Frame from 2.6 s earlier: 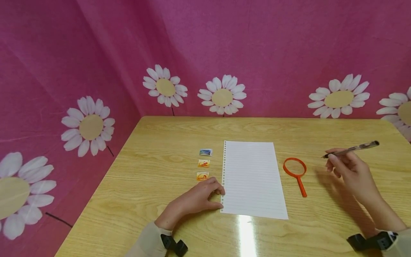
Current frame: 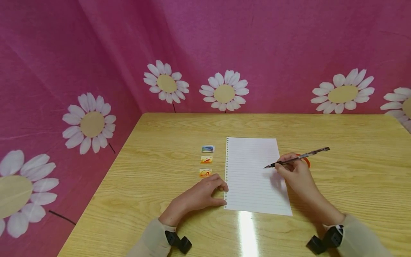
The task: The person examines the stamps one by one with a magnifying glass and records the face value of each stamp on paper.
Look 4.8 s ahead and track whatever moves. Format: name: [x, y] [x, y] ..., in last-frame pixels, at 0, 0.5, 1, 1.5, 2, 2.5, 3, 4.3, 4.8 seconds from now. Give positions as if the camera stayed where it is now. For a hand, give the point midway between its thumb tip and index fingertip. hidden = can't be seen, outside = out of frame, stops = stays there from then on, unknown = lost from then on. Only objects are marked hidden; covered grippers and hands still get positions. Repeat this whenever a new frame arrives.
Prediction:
black ballpoint pen: [297, 158] [285, 156] [269, 155] [261, 152] [259, 152] [258, 153] [257, 153] [260, 153] [260, 153]
right hand: [276, 162] [265, 160] [252, 160] [247, 158] stops

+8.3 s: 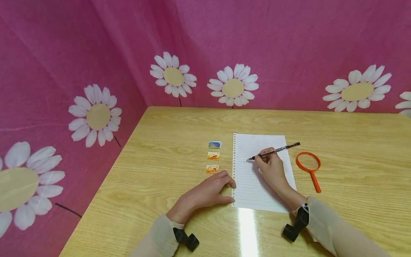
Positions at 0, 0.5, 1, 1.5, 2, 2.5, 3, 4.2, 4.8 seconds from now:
black ballpoint pen: [274, 151] [276, 151] [280, 153] [287, 154] [298, 154] [313, 156] [330, 157] [377, 165] [386, 166]
right hand: [258, 156] [259, 155] [262, 155] [268, 156] [277, 155] [288, 155] [303, 154] [342, 158] [350, 158]

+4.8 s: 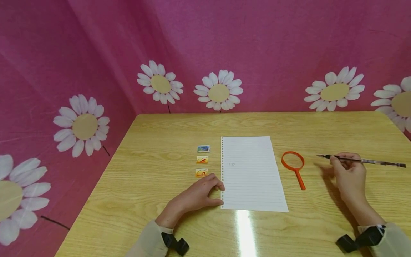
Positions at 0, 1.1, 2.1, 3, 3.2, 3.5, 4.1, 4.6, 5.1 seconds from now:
black ballpoint pen: [362, 161] [331, 169] [324, 172] stops
left hand: [225, 194] [225, 194] [225, 194] [225, 194] [225, 194] [224, 192] [214, 175] [204, 161] [202, 157]
right hand: [330, 155] [328, 153] [311, 158] [309, 158] [308, 161] [306, 164] [301, 169] [300, 174] [297, 177]

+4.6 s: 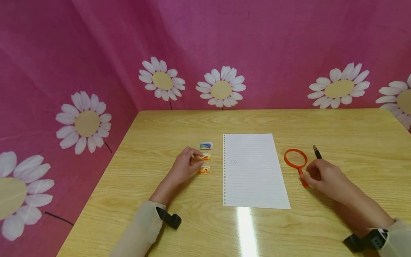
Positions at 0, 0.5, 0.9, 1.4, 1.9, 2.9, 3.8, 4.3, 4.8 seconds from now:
orange-red magnifying glass: [298, 166] [298, 166] [298, 166] [298, 166] [298, 165] [297, 157] [284, 158] [271, 158] [256, 158]
right hand: [302, 172] [299, 175] [299, 176] [302, 176] [306, 173] [307, 166] [297, 166] [282, 164] [269, 165]

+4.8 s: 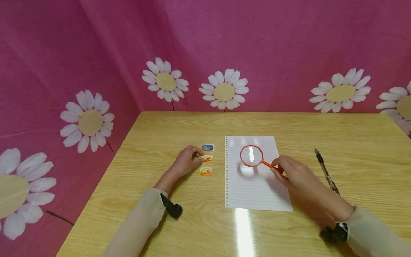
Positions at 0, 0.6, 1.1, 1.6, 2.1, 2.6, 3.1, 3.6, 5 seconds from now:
orange-red magnifying glass: [259, 160] [248, 161] [241, 161] [233, 161] [225, 162] [221, 162] [219, 161] [220, 162] [223, 162]
right hand: [273, 167] [262, 166] [254, 165] [246, 164] [241, 166] [236, 166] [235, 166] [235, 166] [239, 166]

